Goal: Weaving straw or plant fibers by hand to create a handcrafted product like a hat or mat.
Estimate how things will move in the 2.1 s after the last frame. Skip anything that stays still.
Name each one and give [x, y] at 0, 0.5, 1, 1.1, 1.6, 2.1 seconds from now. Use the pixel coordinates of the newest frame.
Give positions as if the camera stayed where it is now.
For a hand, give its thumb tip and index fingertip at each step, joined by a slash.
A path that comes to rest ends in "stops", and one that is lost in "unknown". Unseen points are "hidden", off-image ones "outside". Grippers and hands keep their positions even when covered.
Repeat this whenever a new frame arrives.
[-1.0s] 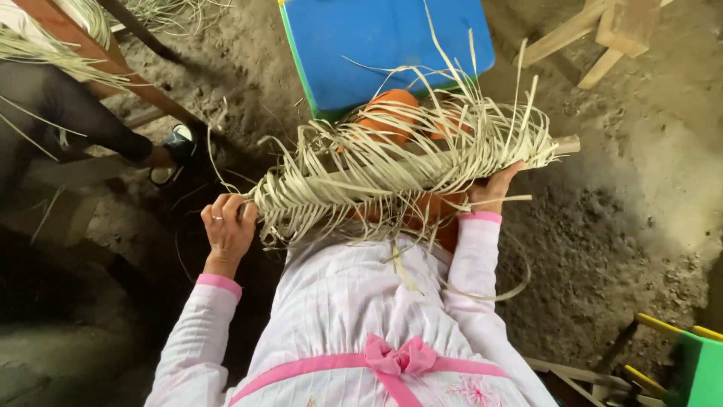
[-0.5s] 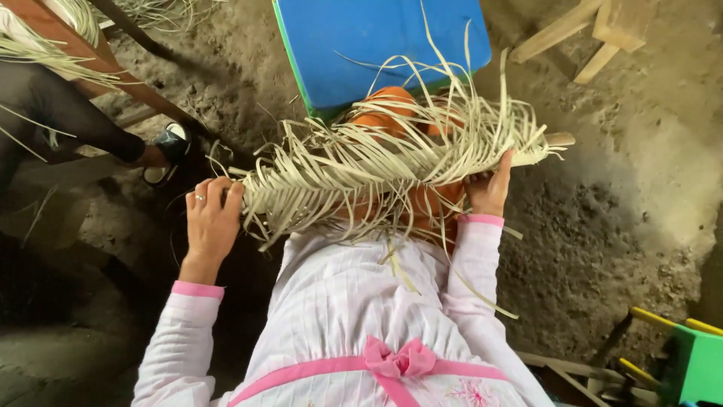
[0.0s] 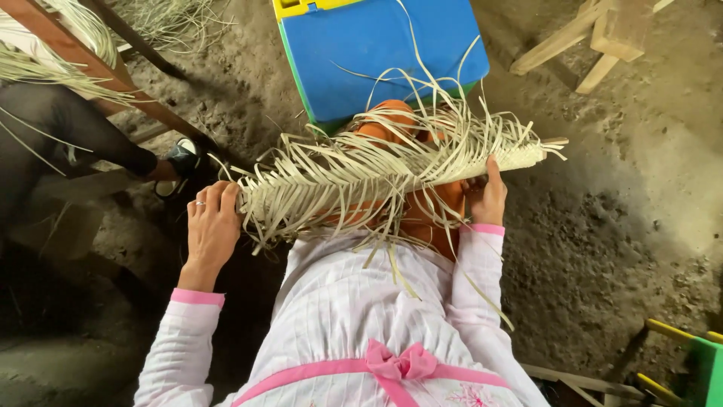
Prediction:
woven straw piece on a wooden stick: [393, 179] [389, 178] [417, 168] stops
left hand: [237, 211]/[235, 187] [225, 231]/[218, 190] [411, 160]/[404, 166] [416, 168]/[410, 170] [412, 171]/[408, 176] [417, 174]/[423, 174]
right hand: [490, 154]/[481, 163] [488, 160]/[481, 168] [485, 193]/[485, 187] [467, 211]/[466, 203] [456, 217]/[455, 209] [423, 200]/[427, 197]

